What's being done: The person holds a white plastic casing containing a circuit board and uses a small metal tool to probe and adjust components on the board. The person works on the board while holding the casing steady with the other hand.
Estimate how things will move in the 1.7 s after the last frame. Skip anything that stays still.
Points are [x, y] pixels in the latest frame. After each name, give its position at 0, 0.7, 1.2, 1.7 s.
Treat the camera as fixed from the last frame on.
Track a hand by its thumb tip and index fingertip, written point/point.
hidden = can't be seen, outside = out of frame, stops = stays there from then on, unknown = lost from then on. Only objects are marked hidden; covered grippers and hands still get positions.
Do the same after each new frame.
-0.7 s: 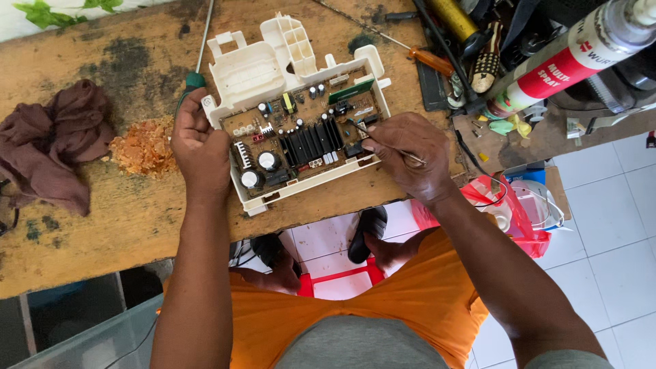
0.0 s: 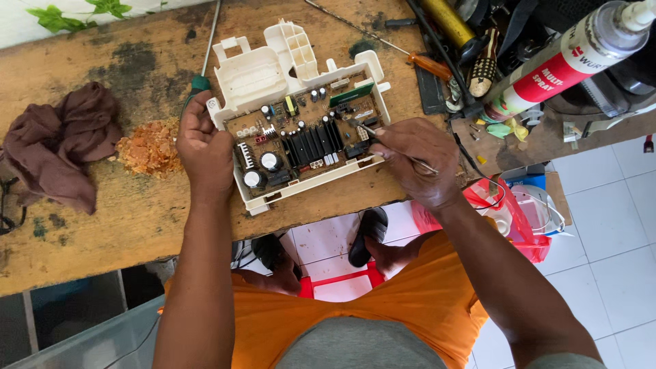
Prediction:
small thin metal tool: [400, 151] [184, 176] [406, 142] [378, 144]
left hand: [228, 139]/[209, 95] [207, 124]/[213, 94] [229, 138]/[209, 97] [231, 136]/[212, 94]
right hand: [374, 147]/[374, 140] [181, 181]/[175, 175] [371, 138]/[375, 128] [363, 138]/[361, 133]

